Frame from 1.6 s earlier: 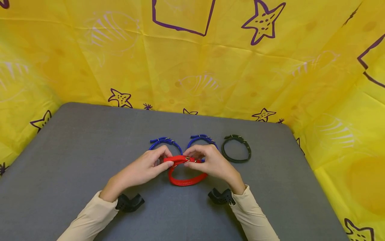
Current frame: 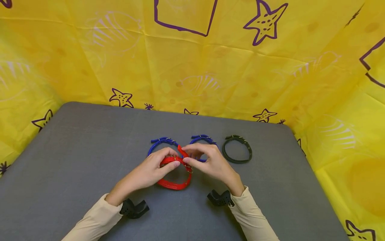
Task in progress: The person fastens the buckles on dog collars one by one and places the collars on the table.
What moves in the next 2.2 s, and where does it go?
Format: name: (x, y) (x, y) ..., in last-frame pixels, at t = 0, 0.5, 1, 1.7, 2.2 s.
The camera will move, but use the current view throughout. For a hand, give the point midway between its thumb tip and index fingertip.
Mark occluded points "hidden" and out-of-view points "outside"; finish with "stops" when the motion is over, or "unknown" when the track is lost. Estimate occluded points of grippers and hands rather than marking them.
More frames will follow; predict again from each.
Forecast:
red dog collar: (174, 173) (174, 172) (174, 173) (171, 168) (162, 162)
left hand: (176, 163) (178, 165) (178, 168) (173, 160) (162, 152)
right hand: (181, 158) (184, 163) (184, 169) (177, 164) (175, 161)

